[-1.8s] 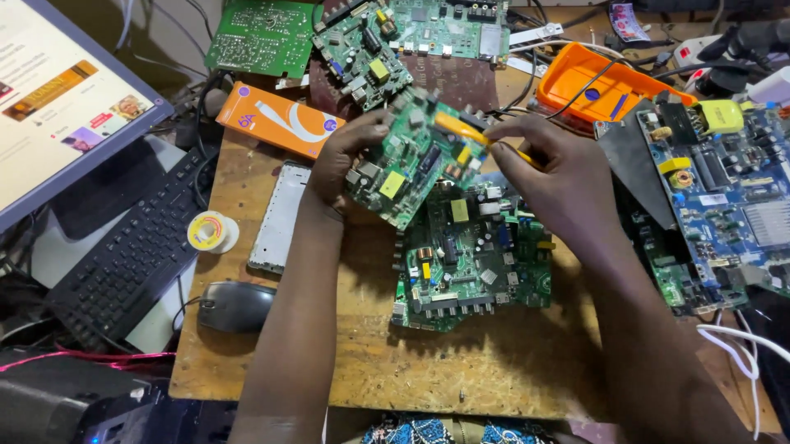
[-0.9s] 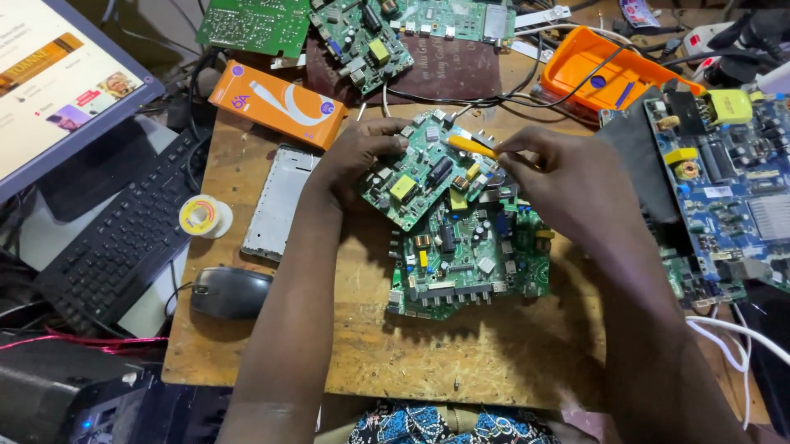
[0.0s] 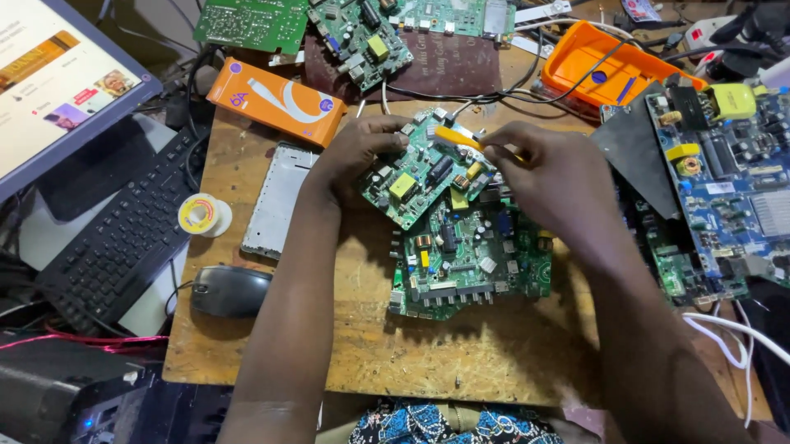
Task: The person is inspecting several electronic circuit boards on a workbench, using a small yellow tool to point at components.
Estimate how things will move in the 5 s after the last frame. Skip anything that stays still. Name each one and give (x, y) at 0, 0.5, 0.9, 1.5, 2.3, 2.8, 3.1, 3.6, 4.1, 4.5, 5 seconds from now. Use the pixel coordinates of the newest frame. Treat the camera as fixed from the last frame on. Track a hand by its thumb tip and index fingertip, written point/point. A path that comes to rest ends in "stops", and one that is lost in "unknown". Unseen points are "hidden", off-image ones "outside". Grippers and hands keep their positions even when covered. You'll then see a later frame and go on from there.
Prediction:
left hand: (404, 132)/(415, 116) (404, 132)/(416, 120) (408, 135)/(420, 122) (411, 147)/(422, 128) (412, 147)/(422, 129) (411, 146)/(421, 130) stops
right hand: (490, 164)/(484, 153) (496, 163)/(487, 156) (494, 161)/(490, 152) (490, 162)/(485, 152) (487, 159)/(480, 147) (502, 168)/(493, 154) (502, 167)/(495, 159) (499, 167)/(494, 158) (500, 162)/(494, 154) (504, 169)/(498, 160) (491, 158)/(489, 148)

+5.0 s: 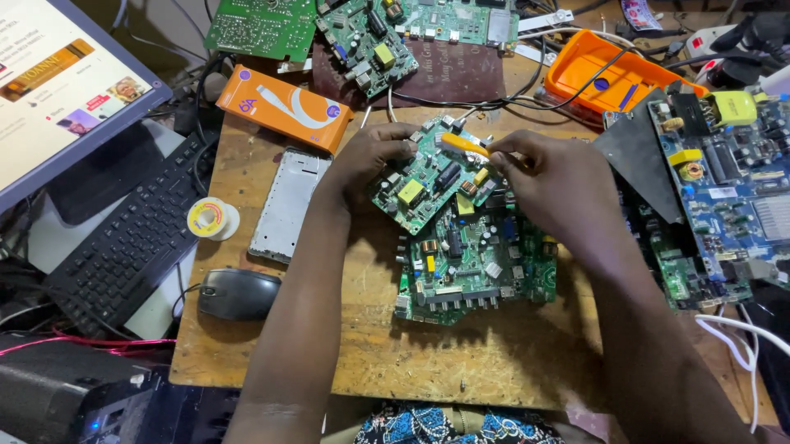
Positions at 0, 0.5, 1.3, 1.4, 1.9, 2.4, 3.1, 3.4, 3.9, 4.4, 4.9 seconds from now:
yellow toothbrush: (488, 152) (508, 119) (503, 135) (495, 146) (512, 111) (511, 100) (481, 139) (492, 120) (481, 137) (497, 124) (493, 126)
small bright green circuit board: (433, 173) (432, 166) (432, 165) (433, 167) (433, 161) (457, 181) (464, 235) (466, 244) stops
small dark green circuit board: (367, 46) (367, 46) (367, 46) (367, 46) (367, 46) (367, 46) (367, 46) (367, 46) (368, 46) (366, 43) (504, 95)
orange cable box: (285, 109) (285, 109) (285, 109) (285, 109) (285, 109) (285, 109) (285, 109) (285, 109) (267, 125) (256, 128) (268, 124)
left hand: (414, 146)/(428, 130) (408, 140)/(417, 119) (409, 139)/(415, 122) (410, 141)/(416, 124) (407, 136)/(415, 117) (434, 150)/(442, 144) (437, 168)/(449, 156) (404, 124)/(413, 111) (364, 80)/(318, 52) (354, 52)/(352, 52) (444, 125)/(439, 79)
right hand: (496, 163)/(494, 153) (509, 135)/(506, 112) (507, 147)/(500, 130) (502, 160)/(493, 140) (515, 133)/(515, 102) (526, 127)/(519, 94) (490, 163)/(482, 144) (499, 153)/(492, 128) (492, 159)/(485, 144) (509, 150)/(501, 132) (510, 132)/(518, 134)

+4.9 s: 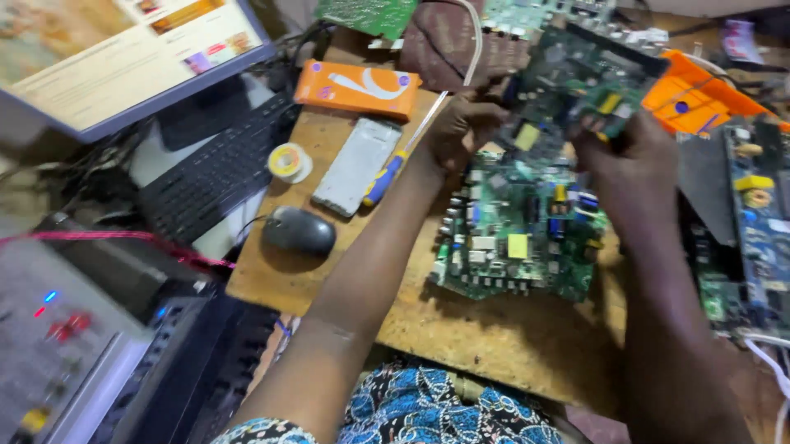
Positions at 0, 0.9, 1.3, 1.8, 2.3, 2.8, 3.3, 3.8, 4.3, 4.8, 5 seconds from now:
yellow toothbrush: (558, 117) (551, 121) (545, 117) (543, 123) (550, 128) (538, 141) (566, 98) (574, 89) (586, 93) (586, 91) (582, 89)
small dark green circuit board: (575, 92) (494, 69) (494, 67) (492, 78) (483, 73) (483, 70) (513, 85) (542, 90) (546, 96) (541, 94) (539, 90)
left hand: (510, 116)/(515, 72) (481, 77)/(484, 70) (477, 68)/(489, 63) (476, 79)/(486, 65) (471, 73)/(480, 66) (472, 74)/(477, 71) (471, 63)/(486, 51) (518, 77)/(534, 77) (502, 92)/(518, 91) (502, 89)/(515, 88) (508, 78)/(520, 78)
right hand: (572, 127)/(580, 131) (571, 142)/(560, 126) (566, 129)/(552, 119) (567, 134)/(552, 124) (585, 153)/(562, 131) (570, 158)/(550, 141) (566, 128)/(568, 98) (575, 122)/(580, 92) (587, 125)/(588, 89) (589, 123)/(587, 89) (586, 119)/(584, 86)

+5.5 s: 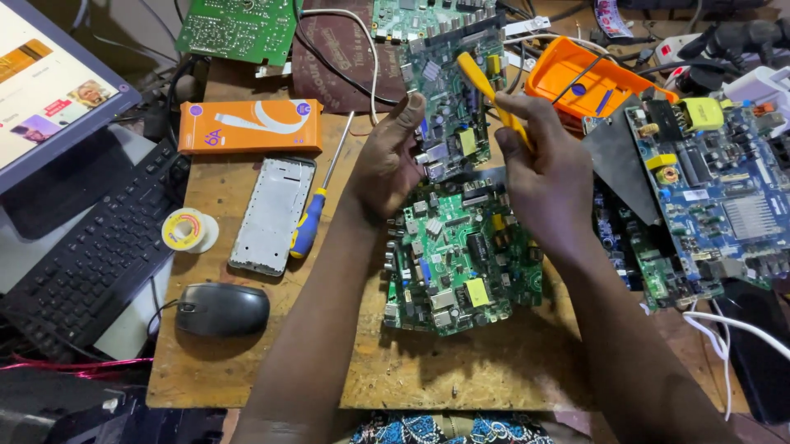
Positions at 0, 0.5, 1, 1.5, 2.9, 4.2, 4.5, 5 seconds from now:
yellow toothbrush: (495, 99) (509, 87) (488, 107) (480, 117) (489, 110) (497, 125) (496, 123) (482, 124)
small dark green circuit board: (454, 99) (449, 99) (466, 115) (461, 115) (442, 120) stops
left hand: (416, 96)/(428, 87) (407, 96)/(417, 90) (434, 84)/(441, 79) (420, 84)/(428, 82) (405, 78)/(419, 76) (411, 99)/(415, 122) (409, 99)/(405, 125) (411, 99)/(423, 112)
right hand: (502, 131)/(496, 94) (518, 120)/(519, 83) (497, 143)/(483, 95) (497, 152)/(481, 112) (502, 132)/(498, 109) (517, 140)/(519, 121) (516, 140)/(516, 123) (499, 146)/(499, 133)

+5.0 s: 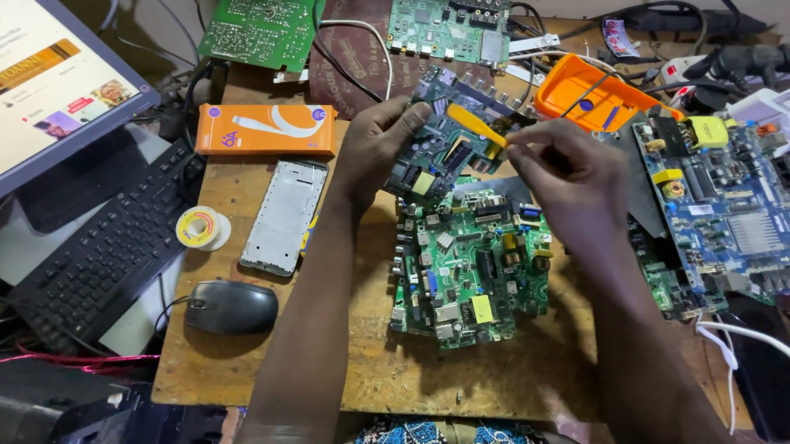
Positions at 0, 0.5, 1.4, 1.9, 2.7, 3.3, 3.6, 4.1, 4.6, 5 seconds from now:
yellow toothbrush: (494, 137) (492, 139) (484, 151) (477, 146) (466, 168) (464, 165) (464, 164) (462, 171) (468, 166) (470, 162)
left hand: (426, 110)/(437, 124) (413, 100)/(407, 134) (413, 99)/(419, 131) (416, 99)/(403, 139) (402, 95)/(414, 126) (402, 95)/(408, 132) (399, 96)/(413, 127) (399, 94)/(422, 115) stops
right hand: (509, 158)/(510, 146) (507, 153)/(510, 141) (499, 169)/(500, 154) (493, 166)/(493, 151) (480, 183)/(478, 166) (478, 173)/(474, 163) (483, 170)/(475, 162) (476, 177)/(471, 171) (484, 176)/(480, 167) (484, 175)/(482, 161)

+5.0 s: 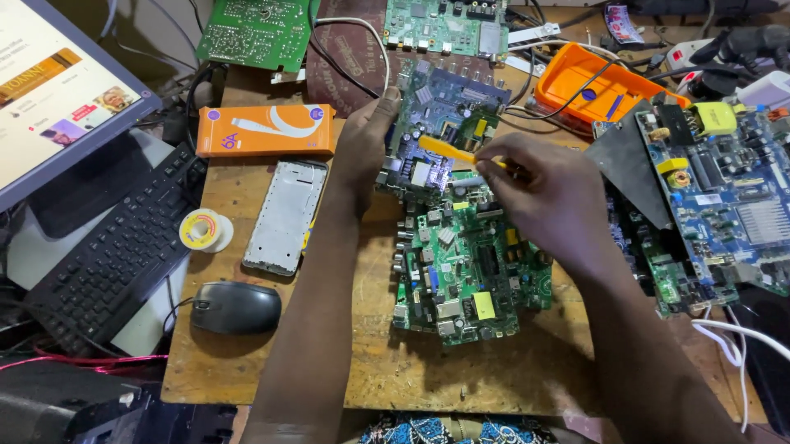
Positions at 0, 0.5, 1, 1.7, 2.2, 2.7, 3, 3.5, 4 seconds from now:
right hand: (482, 169)/(480, 155) (485, 166)/(483, 149) (475, 171)/(472, 155) (472, 171)/(468, 162) (475, 175)/(472, 159) (476, 169)/(470, 162) (482, 172)/(479, 156) (476, 173)/(468, 164) (476, 174)/(468, 167)

